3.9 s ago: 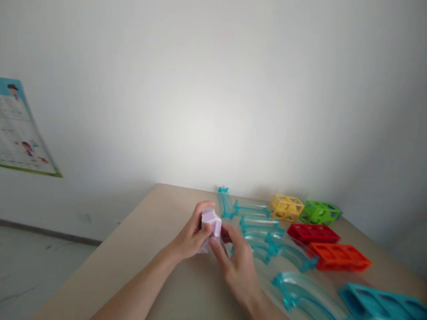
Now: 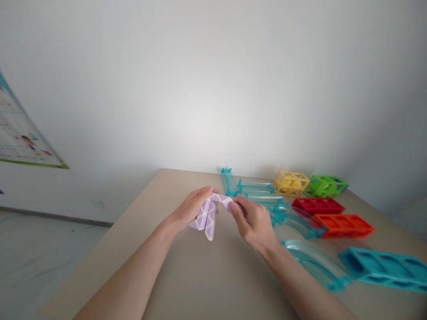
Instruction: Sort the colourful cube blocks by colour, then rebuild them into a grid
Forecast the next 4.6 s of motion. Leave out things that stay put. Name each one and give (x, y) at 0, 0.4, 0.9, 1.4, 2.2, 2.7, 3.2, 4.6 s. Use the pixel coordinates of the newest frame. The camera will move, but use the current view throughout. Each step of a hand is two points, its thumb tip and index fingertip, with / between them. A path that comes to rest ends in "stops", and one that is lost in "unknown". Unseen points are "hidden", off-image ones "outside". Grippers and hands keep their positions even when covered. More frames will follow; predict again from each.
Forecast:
purple and white snake puzzle: (209, 214) (206, 222) (213, 219) (214, 223) (205, 218) (214, 202) (213, 204) (215, 208)
left hand: (214, 188)/(220, 199) (220, 203)/(217, 209) (218, 192)/(222, 202) (222, 196)/(224, 206) (220, 204)/(219, 195) (220, 214)/(218, 192) (216, 204)/(219, 192) (215, 191)/(213, 190)
right hand: (230, 204)/(231, 213) (222, 212)/(222, 211) (228, 205)/(232, 202) (228, 205)/(227, 197) (230, 204)/(227, 207) (225, 209)/(224, 209) (223, 211)/(222, 208) (224, 212)/(215, 200)

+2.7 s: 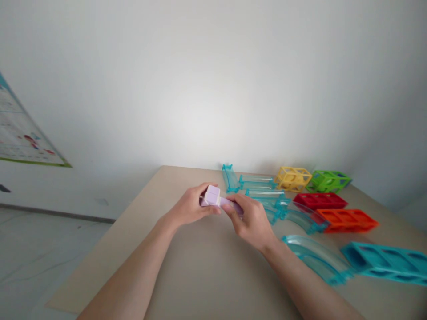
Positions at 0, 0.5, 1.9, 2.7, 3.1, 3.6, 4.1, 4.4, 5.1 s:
purple and white snake puzzle: (214, 198) (214, 200) (215, 204) (208, 195) (214, 187) (218, 189) (216, 191) stops
left hand: (221, 210)/(218, 188) (217, 200)/(220, 188) (215, 187)/(214, 186) (193, 173)/(208, 176) (204, 177)/(216, 182) (210, 182)/(217, 184) (210, 183)/(216, 190) stops
right hand: (225, 205)/(224, 205) (224, 207)/(223, 204) (225, 207)/(215, 196) (210, 216)/(219, 227) (222, 205)/(223, 218) (222, 207)/(217, 225) (216, 208)/(215, 226) (215, 209)/(217, 227) (220, 208)/(226, 226)

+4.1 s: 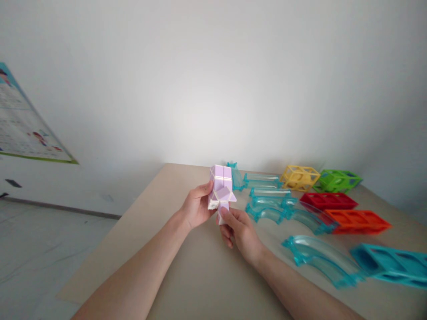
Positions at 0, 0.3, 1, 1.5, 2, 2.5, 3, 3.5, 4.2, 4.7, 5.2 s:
left hand: (215, 181)/(222, 188) (216, 180)/(222, 186) (214, 179)/(220, 185) (216, 182)/(220, 186) (223, 187)/(223, 193) (222, 184)/(223, 191) stops
right hand: (222, 206)/(220, 224) (221, 206)/(222, 225) (225, 205)/(231, 224) (227, 206)/(238, 221) (220, 209)/(228, 218) (222, 204)/(225, 212) (224, 205)/(228, 211) (224, 207)/(230, 223) (223, 211)/(223, 202) (221, 214)/(224, 204) (222, 213)/(227, 206)

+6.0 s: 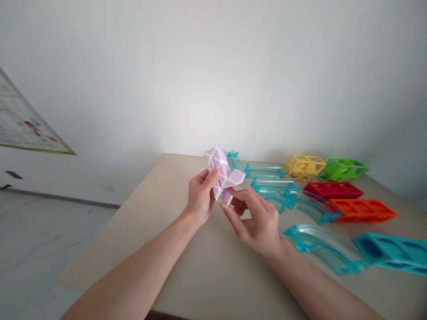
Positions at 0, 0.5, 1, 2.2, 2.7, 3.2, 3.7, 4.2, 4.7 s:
purple and white snake puzzle: (223, 176) (217, 178) (226, 181) (219, 182) (217, 197) (219, 203) (219, 200) (219, 194) (226, 196)
left hand: (218, 170)/(221, 179) (217, 172)/(217, 174) (222, 173)/(223, 173) (223, 177)/(222, 175) (220, 176)/(221, 184) (210, 182)/(215, 180) (229, 200)/(229, 184) (210, 187)/(215, 173) (225, 190)/(223, 180)
right hand: (225, 207)/(229, 198) (223, 201)/(235, 178) (230, 192)/(229, 182) (221, 197)/(225, 182) (225, 198)/(227, 184) (231, 200)/(226, 187) (231, 201)/(226, 184) (227, 206)/(222, 189) (229, 202)/(230, 187)

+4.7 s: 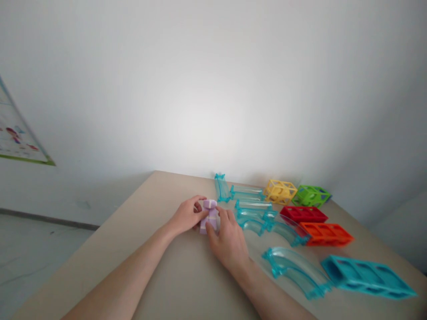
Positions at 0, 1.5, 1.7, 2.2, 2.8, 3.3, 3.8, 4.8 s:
purple and white snake puzzle: (209, 217) (216, 219) (216, 217) (218, 222) (218, 223) (218, 226) (217, 225) (225, 217)
clear teal curved track: (296, 267) (296, 267) (296, 267) (296, 267) (296, 267) (296, 267) (296, 267) (268, 243)
left hand: (209, 211)/(208, 201) (214, 215)/(215, 203) (215, 216)/(215, 206) (217, 217)/(215, 209) (216, 218)/(214, 210) (212, 212)/(210, 202) (215, 216)/(217, 207) (223, 214)/(218, 191)
right hand: (212, 223)/(214, 208) (190, 264)/(192, 268) (214, 221)/(211, 220) (236, 225)/(227, 210) (237, 222)/(228, 209) (234, 229)/(218, 229) (339, 307)/(340, 279) (265, 254)/(275, 227)

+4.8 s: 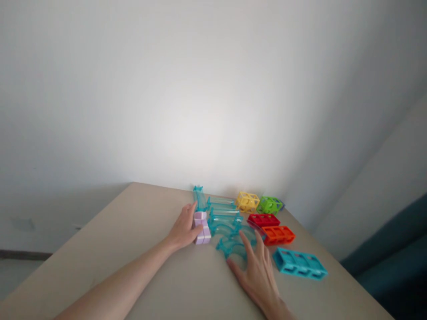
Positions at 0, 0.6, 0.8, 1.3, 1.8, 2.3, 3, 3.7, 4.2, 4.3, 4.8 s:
purple and white snake puzzle: (202, 228) (202, 227) (204, 227) (207, 222) stops
teal cube block column: (300, 264) (300, 264) (300, 264) (300, 264) (300, 264) (291, 258) (270, 232) (269, 234) (281, 246) (289, 257) outside
orange cube block column: (278, 235) (278, 235) (278, 235) (278, 235) (278, 235) (276, 237) (264, 220) (261, 219) (268, 231) (276, 240) (290, 296)
red cube block column: (264, 220) (264, 220) (264, 220) (264, 220) (264, 220) (264, 220) (260, 212) (255, 212) (262, 221) (268, 228) (276, 273)
yellow cube block column: (248, 202) (248, 202) (248, 202) (248, 202) (248, 202) (248, 202) (248, 202) (247, 199) (256, 207) (261, 213) (260, 250)
green cube block column: (270, 205) (270, 205) (270, 205) (270, 205) (270, 205) (270, 205) (270, 205) (264, 201) (275, 208) (283, 214) (284, 240)
clear teal curved track: (237, 247) (227, 225) (224, 220) (220, 215) stops
clear teal curved track: (223, 228) (223, 216) (222, 214) (218, 210) stops
clear teal curved track: (248, 229) (244, 217) (243, 216) stops
clear teal straight track: (225, 215) (221, 205) (221, 203) stops
clear teal straight track: (222, 205) (222, 198) (222, 196) stops
left hand: (201, 224)/(197, 203) (200, 220)/(202, 205) (201, 220)/(205, 207) (200, 213)/(197, 205) (206, 230)/(202, 205) (205, 225)/(202, 205) stops
right hand: (235, 258)/(243, 233) (217, 232)/(225, 213) (215, 228)/(223, 210) (220, 224)/(222, 207) (229, 226)/(227, 211) (290, 242)/(291, 234) (271, 222)/(269, 217) (258, 202)/(259, 198) (265, 214)/(265, 206) (271, 221)/(271, 212) (276, 262)/(270, 246)

